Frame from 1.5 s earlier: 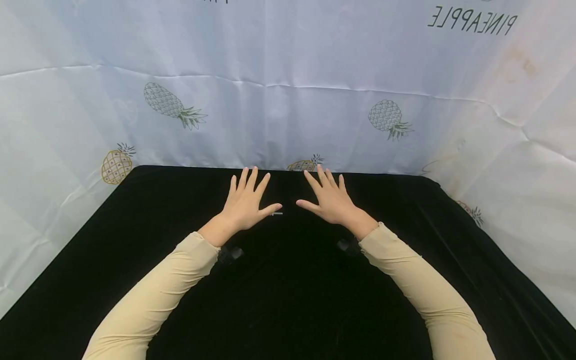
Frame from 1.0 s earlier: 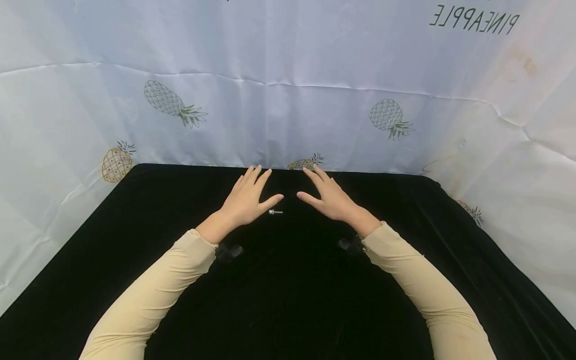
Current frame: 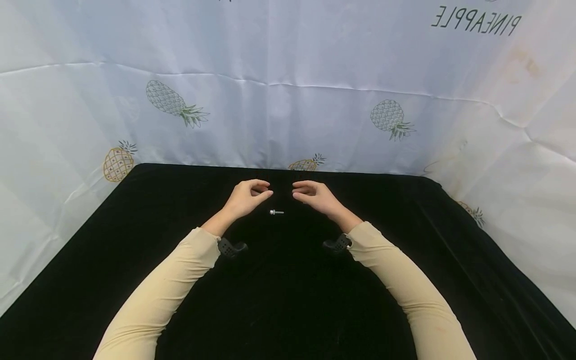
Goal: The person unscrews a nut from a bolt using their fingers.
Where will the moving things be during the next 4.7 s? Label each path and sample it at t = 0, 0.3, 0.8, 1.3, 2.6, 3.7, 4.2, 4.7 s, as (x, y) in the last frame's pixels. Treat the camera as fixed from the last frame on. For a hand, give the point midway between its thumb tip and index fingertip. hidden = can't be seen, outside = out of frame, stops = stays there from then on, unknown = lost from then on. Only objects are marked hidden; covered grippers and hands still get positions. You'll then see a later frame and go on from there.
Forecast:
small silver bolt: (277, 212) (277, 212) (277, 212) (277, 212) (279, 208) (293, 197) stops
small silver nut: (275, 212) (275, 212) (275, 212) (274, 212) (276, 208) (289, 197) stops
left hand: (269, 189) (269, 194) (273, 205) (271, 212) (274, 207) (286, 197) stops
right hand: (293, 191) (289, 197) (285, 207) (282, 212) (283, 210) (297, 198) (296, 198) (291, 200)

